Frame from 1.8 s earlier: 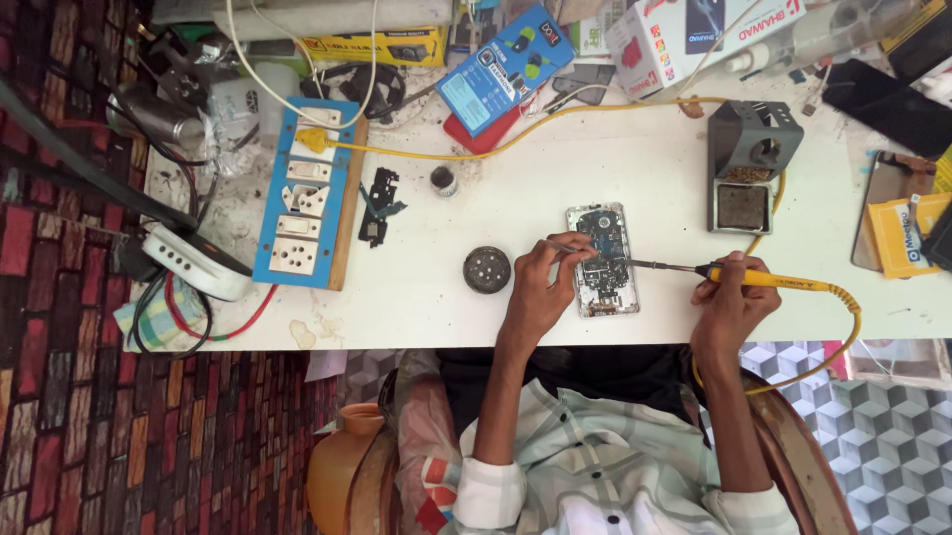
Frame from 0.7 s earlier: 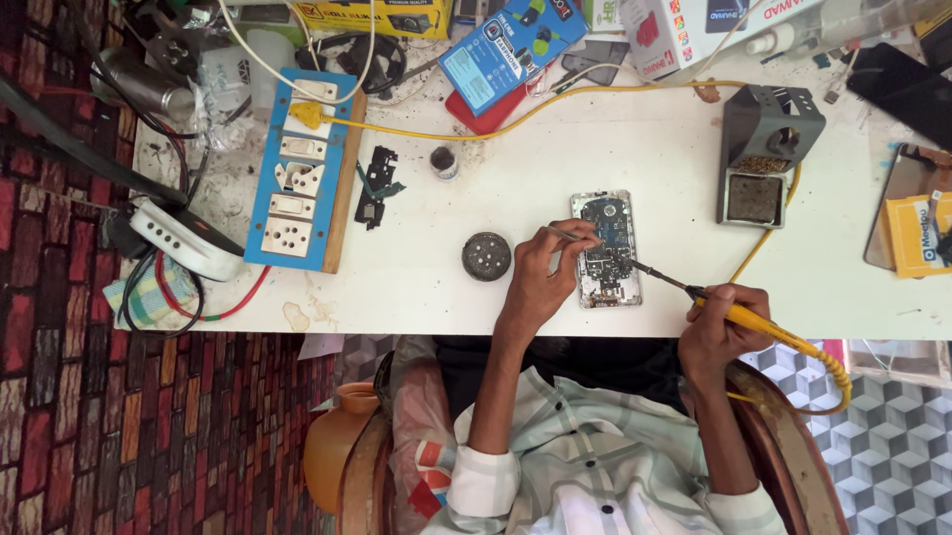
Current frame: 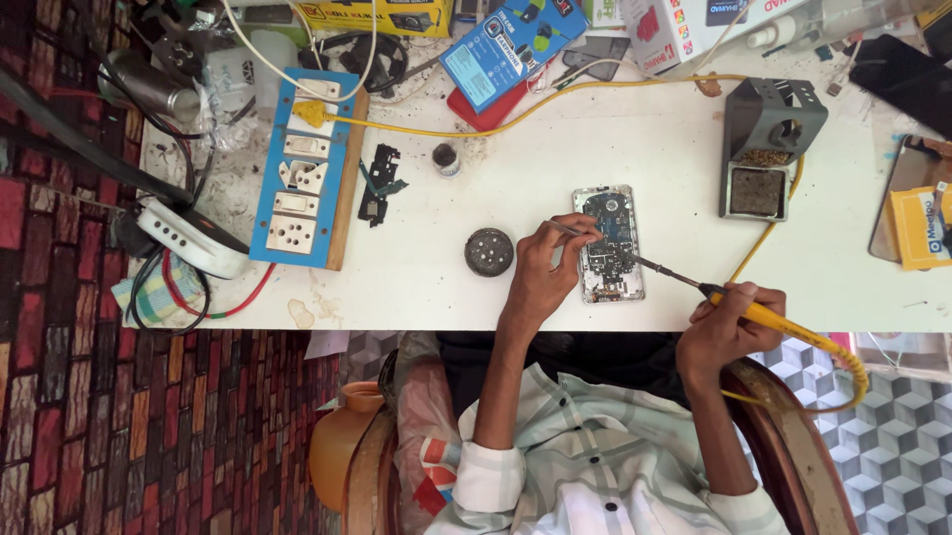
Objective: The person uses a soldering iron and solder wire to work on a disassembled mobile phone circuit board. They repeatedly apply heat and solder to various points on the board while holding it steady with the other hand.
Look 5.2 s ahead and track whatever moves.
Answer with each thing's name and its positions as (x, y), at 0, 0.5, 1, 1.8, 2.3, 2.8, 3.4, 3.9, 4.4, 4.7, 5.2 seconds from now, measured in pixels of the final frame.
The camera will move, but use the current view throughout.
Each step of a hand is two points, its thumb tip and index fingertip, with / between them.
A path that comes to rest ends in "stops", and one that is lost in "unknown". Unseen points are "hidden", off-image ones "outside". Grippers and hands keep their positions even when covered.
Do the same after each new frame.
yellow soldering iron: (741, 306) (733, 291) (733, 293) (739, 290) (737, 290) (734, 287) (732, 304) (731, 307) (728, 307) (728, 304) (746, 286)
left hand: (583, 237)/(587, 222) (583, 236)/(588, 222) (582, 234)/(581, 230) (580, 236)/(587, 218) (580, 235)/(586, 219) (580, 236)/(574, 237) (580, 237)/(584, 225) (581, 235)/(584, 219) stops
right hand: (750, 282)/(737, 294) (737, 268)/(726, 279) (741, 272)/(727, 282) (751, 271)/(733, 281) (749, 270)/(727, 282) (743, 266)/(723, 280) (744, 284)/(726, 294) (739, 285)/(724, 293) (732, 290)/(724, 293) (731, 288)/(723, 292) (756, 268)/(730, 269)

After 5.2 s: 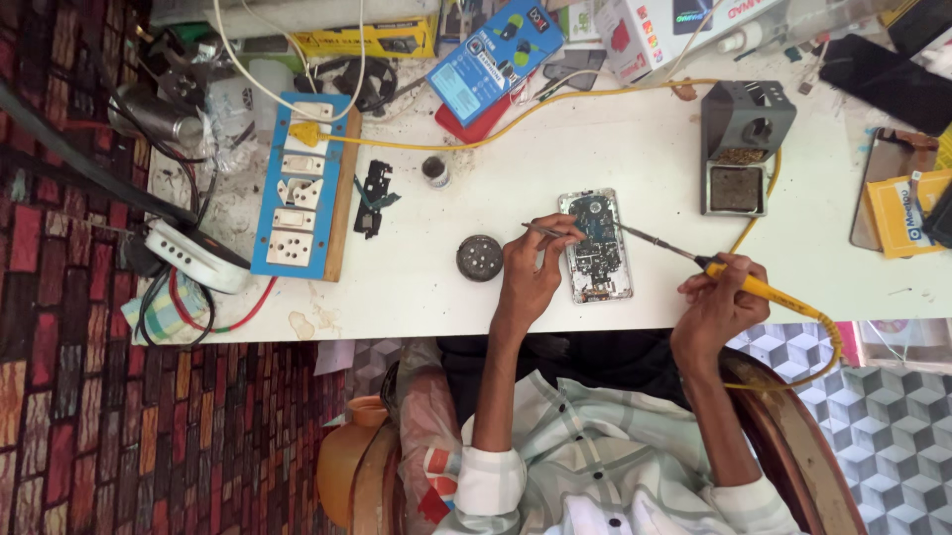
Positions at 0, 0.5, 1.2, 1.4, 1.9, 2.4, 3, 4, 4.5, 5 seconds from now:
yellow soldering iron: (733, 278) (741, 244) (734, 245) (734, 246) (731, 246) (731, 251) (732, 256) (732, 256) (730, 252) (722, 253)
right hand: (742, 260)/(717, 262) (741, 222)/(725, 244) (735, 222)/(719, 242) (734, 224)/(719, 242) (735, 225)/(720, 243) (732, 230)/(719, 245) (738, 235)/(719, 255) (742, 237)/(723, 253) (736, 231)/(721, 249) (727, 233)/(709, 247)

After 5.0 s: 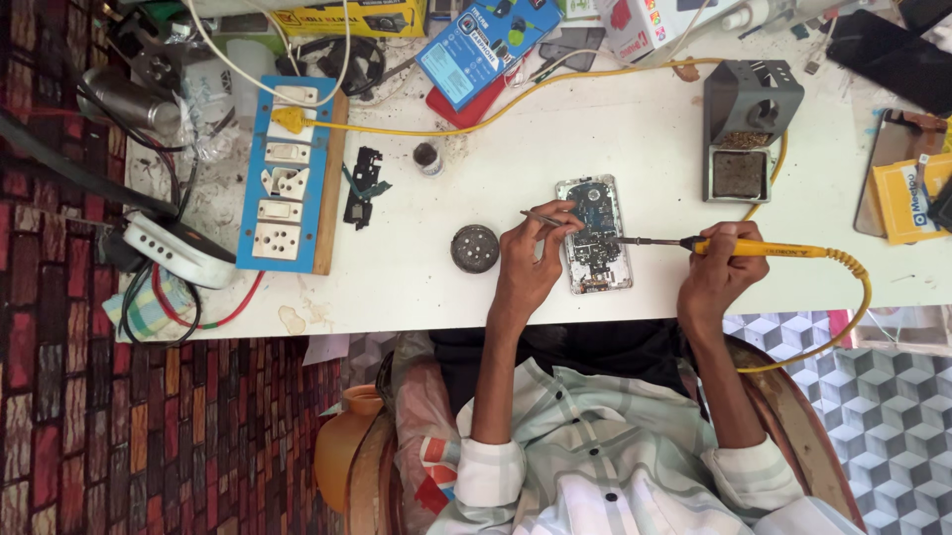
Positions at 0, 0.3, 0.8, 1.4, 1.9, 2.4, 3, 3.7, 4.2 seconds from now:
yellow soldering iron: (723, 245) (721, 264) (717, 265) (715, 288) (709, 288) (711, 280) (765, 272) stops
thin metal tweezers: (546, 218) (547, 218) (548, 220) (547, 218) (546, 217) (545, 217) (541, 213) (544, 190) (546, 176)
left hand: (563, 227)/(566, 210) (565, 226)/(567, 207) (564, 226)/(570, 201) (566, 225)/(568, 202) (566, 225)/(568, 199) (563, 224)/(568, 198) (563, 214)/(572, 209) (594, 214)/(597, 166) (568, 220)/(533, 197)
right hand: (729, 224)/(710, 239) (728, 244)/(715, 256) (725, 244)/(709, 257) (719, 272)/(707, 274) (709, 271)/(698, 271) (715, 261)/(705, 267) (786, 256)/(762, 258) (783, 257)/(760, 268) (780, 258)/(757, 268)

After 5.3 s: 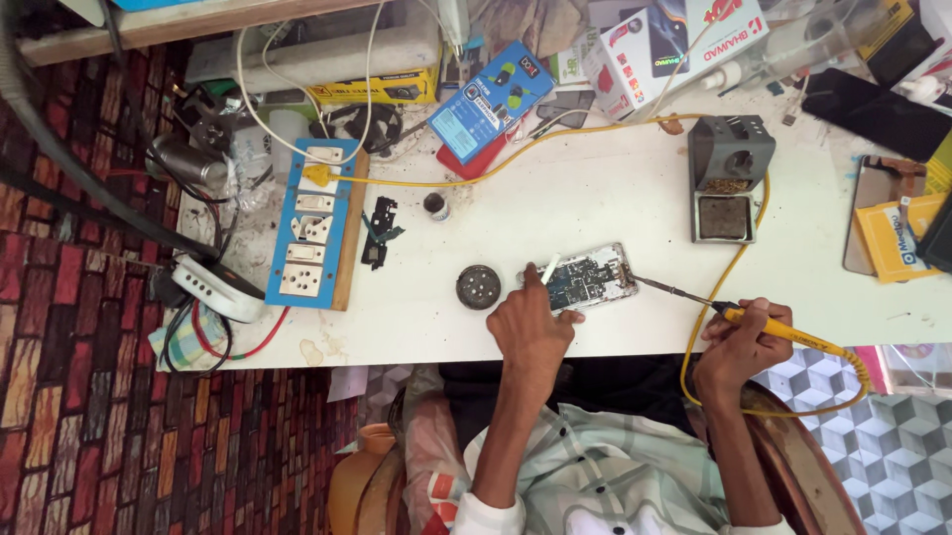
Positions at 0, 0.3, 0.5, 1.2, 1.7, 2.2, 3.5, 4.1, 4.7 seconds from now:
yellow soldering iron: (750, 318) (750, 321) (750, 320) (743, 324) (743, 325) (743, 328) (763, 315) (752, 314) (732, 305)
thin metal tweezers: (549, 270) (541, 268) (521, 256) (510, 284) (516, 294) (521, 289) (527, 274) (515, 243) (520, 281)
left hand: (582, 316)/(526, 270) (571, 284)/(542, 260) (528, 266)/(544, 265) (510, 278)/(515, 275) (522, 292)/(525, 286) (527, 287)/(530, 283) (526, 272)/(532, 266) (514, 235)/(517, 225) (511, 276)/(513, 269)
right hand: (763, 300)/(747, 311) (764, 301)/(746, 312) (766, 301)/(747, 313) (758, 305)/(739, 316) (755, 308)/(739, 320) (759, 310)/(743, 320) (786, 295)/(759, 312) (765, 287)/(750, 311) (731, 282)/(723, 302)

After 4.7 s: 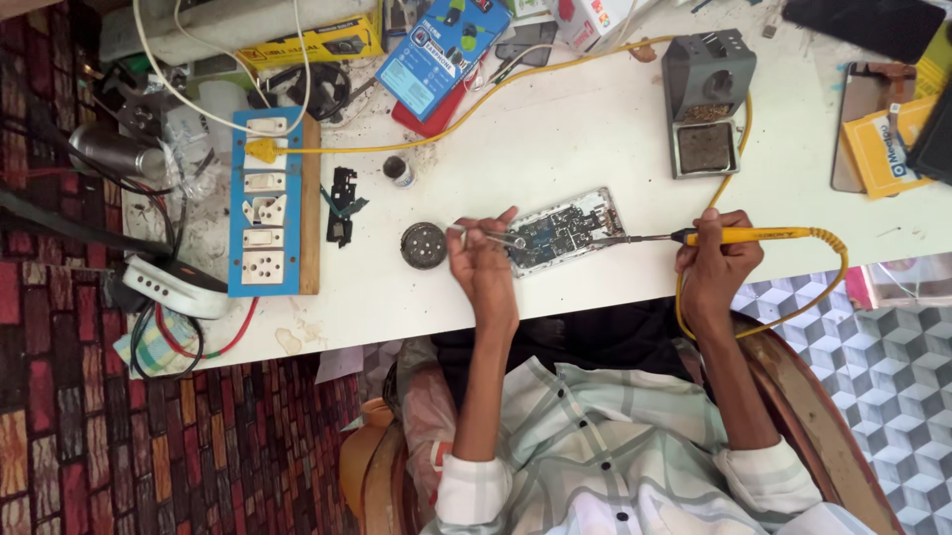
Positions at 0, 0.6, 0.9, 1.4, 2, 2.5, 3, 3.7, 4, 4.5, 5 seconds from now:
thin metal tweezers: (489, 236) (508, 226) (515, 225) (511, 227) (512, 227) (508, 233) stops
left hand: (479, 233)/(481, 224) (508, 219)/(508, 218) (527, 227)/(529, 220) (521, 226)/(522, 232) (525, 226)/(528, 223) (520, 231)/(527, 226) stops
right hand: (712, 210)/(705, 233) (724, 214)/(713, 236) (728, 211)/(717, 234) (728, 212)/(717, 233) (745, 214)/(729, 236) (728, 203)/(715, 226) (722, 208)/(711, 233) (717, 207)/(707, 225) (721, 205)/(707, 228) (720, 208)/(705, 227) (727, 203)/(710, 225)

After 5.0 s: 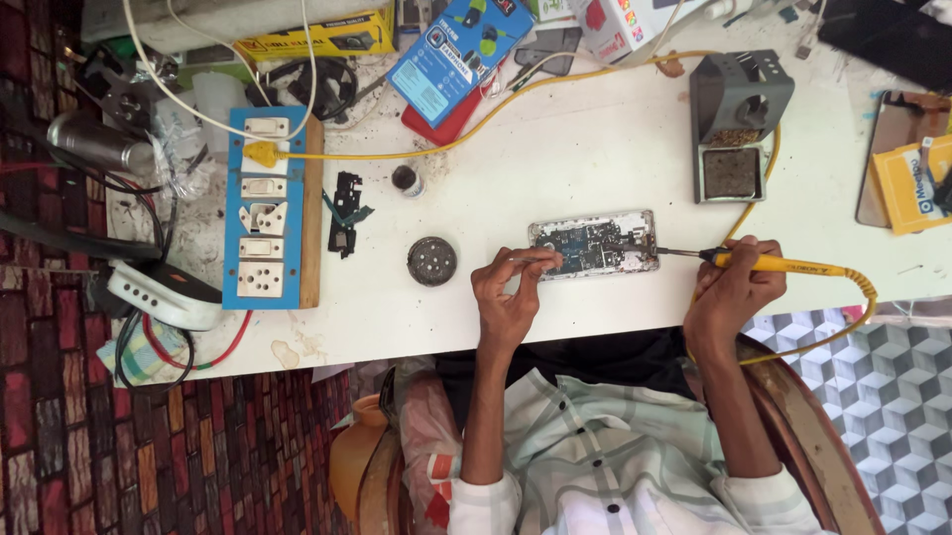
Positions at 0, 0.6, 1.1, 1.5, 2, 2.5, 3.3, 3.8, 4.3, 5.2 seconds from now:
yellow soldering iron: (741, 260) (739, 259) (738, 260) (740, 263) (737, 258) (740, 262) (741, 260) (736, 273) (719, 285) (731, 285)
right hand: (753, 236)/(734, 256) (748, 235)/(731, 253) (748, 236)/(731, 255) (752, 240)/(733, 259) (745, 235)/(729, 254) (750, 237)/(732, 256) (747, 237)/(733, 256) (743, 251)/(731, 265) (722, 271)/(719, 274) (737, 269)/(734, 275)

